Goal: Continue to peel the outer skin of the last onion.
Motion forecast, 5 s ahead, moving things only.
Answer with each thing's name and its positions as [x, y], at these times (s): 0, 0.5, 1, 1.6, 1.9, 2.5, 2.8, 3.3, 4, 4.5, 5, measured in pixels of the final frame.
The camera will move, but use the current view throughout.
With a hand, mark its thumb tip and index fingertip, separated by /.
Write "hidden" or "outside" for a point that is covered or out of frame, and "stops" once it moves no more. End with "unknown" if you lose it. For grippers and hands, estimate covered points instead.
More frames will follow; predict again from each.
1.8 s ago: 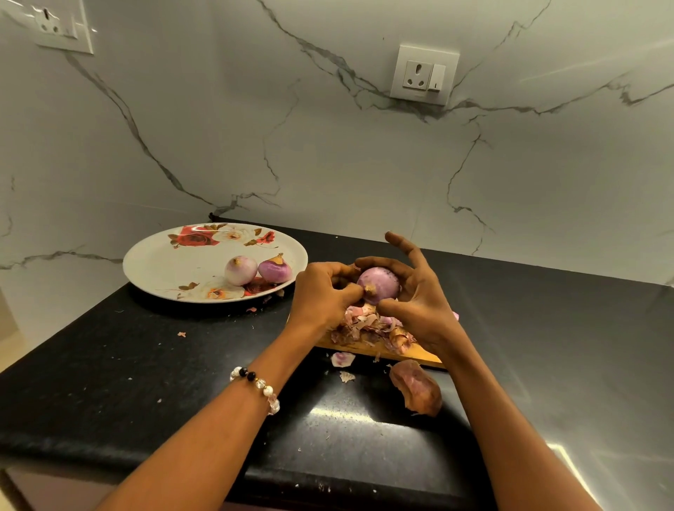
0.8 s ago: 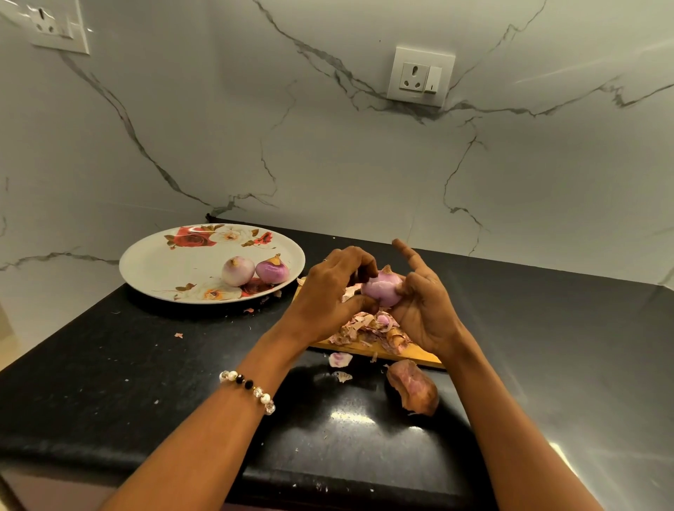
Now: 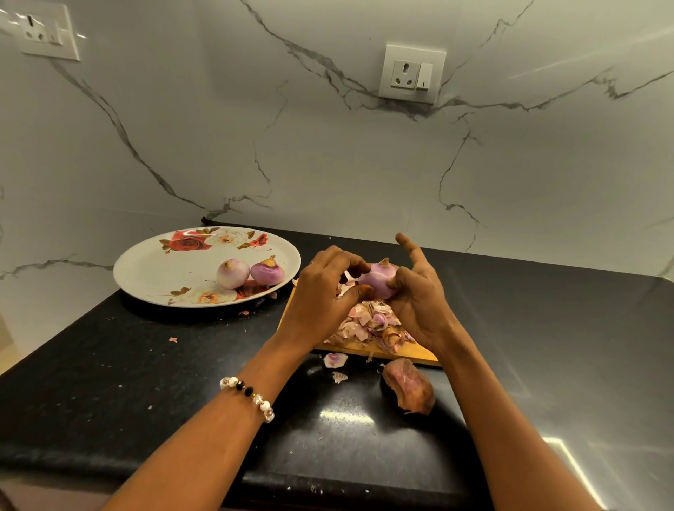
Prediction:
small red onion: [379, 280] [377, 287] [381, 287] [392, 276] [406, 271] [379, 279] [375, 279] [378, 277] [370, 280] [370, 277] [382, 277]
left hand: [373, 285]/[366, 267] [379, 298]/[365, 290] [370, 298]/[361, 292] [383, 302]/[375, 295] [372, 275]/[361, 274] [364, 279]/[360, 259] [361, 282]/[358, 264] [343, 278]/[352, 263] [363, 285]/[355, 264] [346, 276]/[347, 262] [365, 273]/[359, 257]
right hand: [386, 284]/[392, 238] [381, 286]/[393, 238] [384, 286]/[394, 247] [404, 275]/[391, 262] [421, 270]/[406, 254] [385, 283]/[386, 238] [380, 286]/[383, 237] [385, 280]/[386, 238] [378, 286]/[382, 239] [379, 280]/[383, 240] [389, 280]/[394, 238]

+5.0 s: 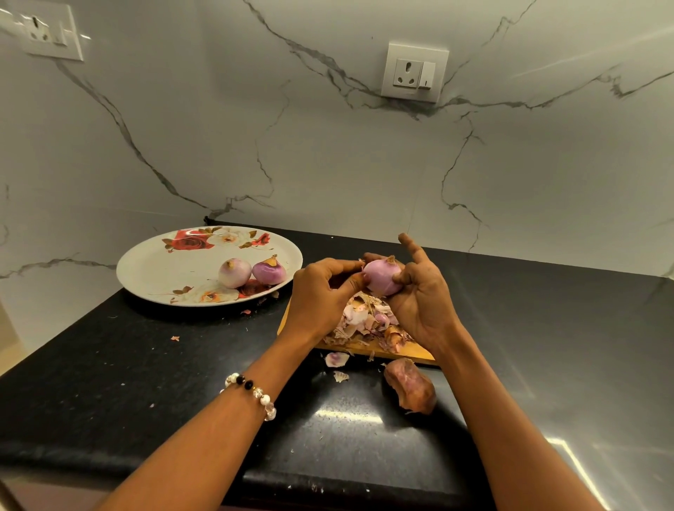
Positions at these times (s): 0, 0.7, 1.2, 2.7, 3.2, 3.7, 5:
small red onion: [383, 276] [389, 275] [381, 286] [385, 284] [391, 282] [388, 273] [362, 287]
left hand: [367, 272]/[361, 256] [340, 264]/[350, 258] [360, 278]/[361, 265] [369, 289]/[382, 253] [360, 302]/[388, 246] [366, 272]/[365, 251] [378, 304]/[362, 259]
right hand: [391, 279]/[396, 238] [400, 267]/[402, 232] [389, 278]/[398, 234] [399, 265]/[399, 243] [406, 265]/[405, 252] [395, 269]/[414, 235] [371, 288]/[375, 250]

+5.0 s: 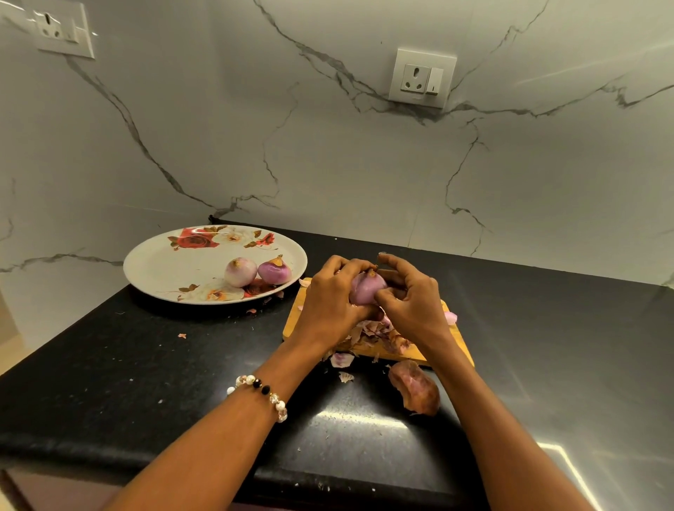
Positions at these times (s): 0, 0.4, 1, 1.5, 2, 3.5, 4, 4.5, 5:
small red onion: [368, 289] [364, 286] [357, 280] [352, 274] [359, 277] [365, 280] [365, 280] [350, 272] [359, 288]
left hand: [383, 306]/[368, 262] [379, 301]/[366, 258] [368, 292]/[360, 259] [365, 282]/[347, 249] [371, 287]/[354, 256] [378, 293]/[359, 263] [378, 289]/[357, 261] [359, 280]/[344, 244] [374, 302]/[369, 263]
right hand: [377, 290]/[381, 253] [378, 287]/[388, 250] [397, 276]/[391, 257] [383, 273]/[391, 280] [382, 267]/[389, 260] [396, 268]/[392, 250] [380, 280]/[385, 259] [384, 277]/[378, 267] [373, 288]/[375, 265]

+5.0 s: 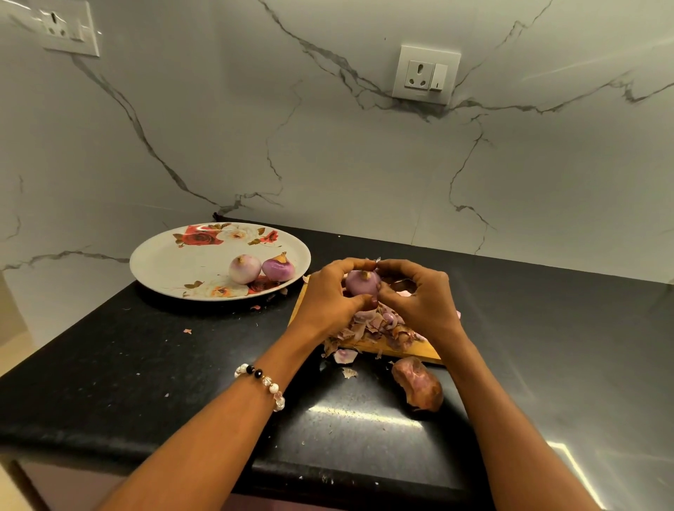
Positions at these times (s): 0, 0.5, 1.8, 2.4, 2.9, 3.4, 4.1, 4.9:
small red onion: [362, 284] [369, 283] [361, 268] [364, 272] [368, 275] [370, 272] [368, 273] [370, 280]
left hand: [377, 299]/[372, 260] [382, 301]/[369, 258] [363, 268]/[361, 250] [372, 277]/[364, 251] [377, 286]/[370, 255] [367, 272]/[373, 255] [359, 275]/[375, 257] [378, 283]/[369, 254]
right hand: [376, 285]/[379, 262] [380, 284]/[399, 242] [388, 260]/[388, 261] [380, 272]/[381, 258] [376, 277]/[388, 246] [394, 272]/[394, 247] [402, 275]/[400, 248] [381, 281]/[384, 260]

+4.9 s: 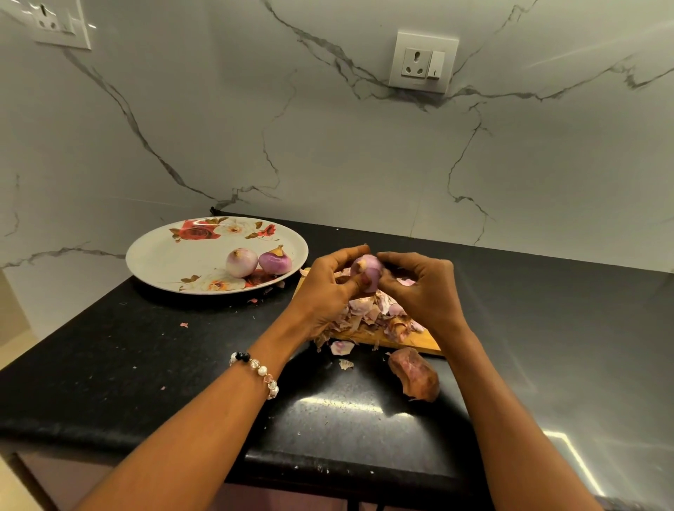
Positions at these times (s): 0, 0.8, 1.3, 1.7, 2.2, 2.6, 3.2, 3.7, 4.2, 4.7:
small red onion: [366, 272] [368, 270] [369, 270] [361, 274] [364, 277] [373, 277] [363, 277] [352, 260] [361, 262] [365, 262]
left hand: [375, 274]/[366, 246] [367, 271]/[365, 246] [381, 283]/[369, 248] [381, 295]/[363, 249] [382, 300]/[367, 251] [386, 305]/[377, 254] [392, 298]/[375, 254] [366, 273]/[358, 241] [374, 271]/[365, 248] [358, 260]/[368, 249]
right hand: [377, 272]/[381, 251] [393, 258]/[391, 239] [392, 259]/[385, 249] [374, 270]/[374, 257] [378, 273]/[375, 257] [393, 263]/[385, 248] [372, 271]/[374, 252] [397, 258]/[389, 245] [386, 259]/[383, 251] [414, 245]/[404, 242]

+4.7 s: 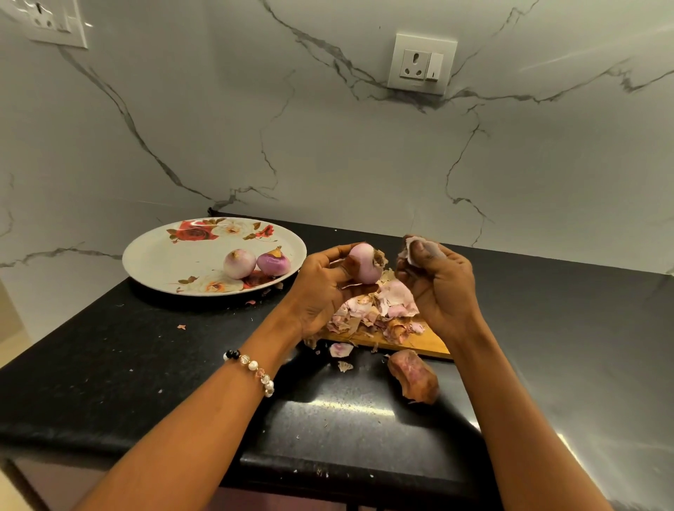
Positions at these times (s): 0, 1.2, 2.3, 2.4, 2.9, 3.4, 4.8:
left hand: [357, 261]/[367, 251] [356, 267]/[369, 252] [375, 274]/[357, 255] [375, 273]/[359, 254] [347, 255]/[364, 261] [348, 264]/[364, 257] [352, 262]/[368, 251]
right hand: [414, 247]/[404, 244] [388, 259]/[387, 254] [378, 266]/[381, 257] [376, 263]/[380, 257] [387, 250]/[379, 251] [374, 268]/[374, 258] [395, 254]/[386, 254]

